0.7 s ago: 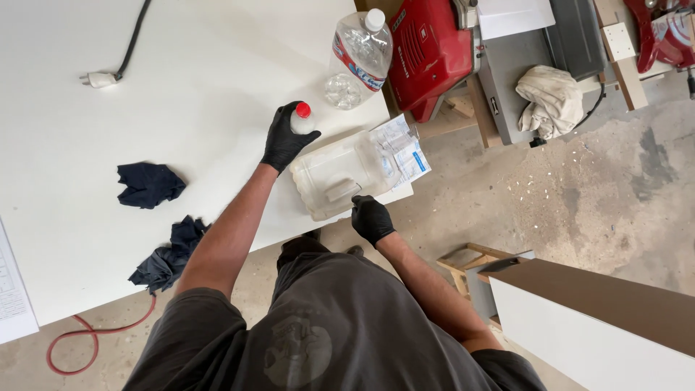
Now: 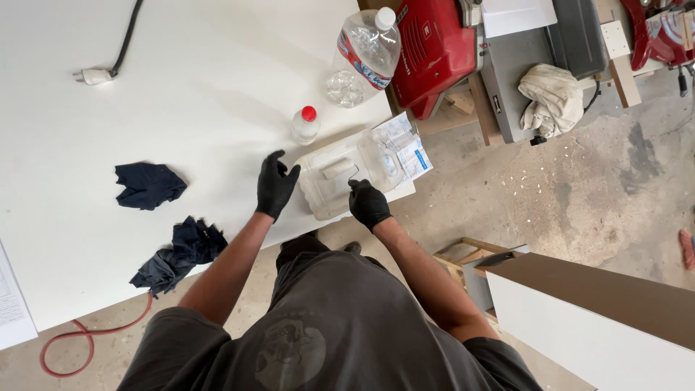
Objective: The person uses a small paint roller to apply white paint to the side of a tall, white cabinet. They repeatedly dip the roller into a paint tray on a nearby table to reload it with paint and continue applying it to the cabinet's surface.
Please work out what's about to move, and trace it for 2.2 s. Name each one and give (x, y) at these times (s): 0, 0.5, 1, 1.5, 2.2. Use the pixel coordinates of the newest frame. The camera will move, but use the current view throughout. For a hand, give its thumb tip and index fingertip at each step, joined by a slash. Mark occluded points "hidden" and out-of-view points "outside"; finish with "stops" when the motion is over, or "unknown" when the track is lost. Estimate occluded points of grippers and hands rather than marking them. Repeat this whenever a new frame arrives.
small white paint roller: (339, 169) (331, 166) (474, 268) (510, 340) (512, 291)
left hand: (299, 166)/(283, 152) (298, 185)/(286, 176) (360, 197)/(359, 184) (431, 309)/(435, 304) (444, 281)/(446, 280)
right hand: (352, 192)/(349, 184) (345, 191)/(346, 180) (458, 296)/(467, 283) (486, 353)/(499, 350) (493, 293)/(503, 295)

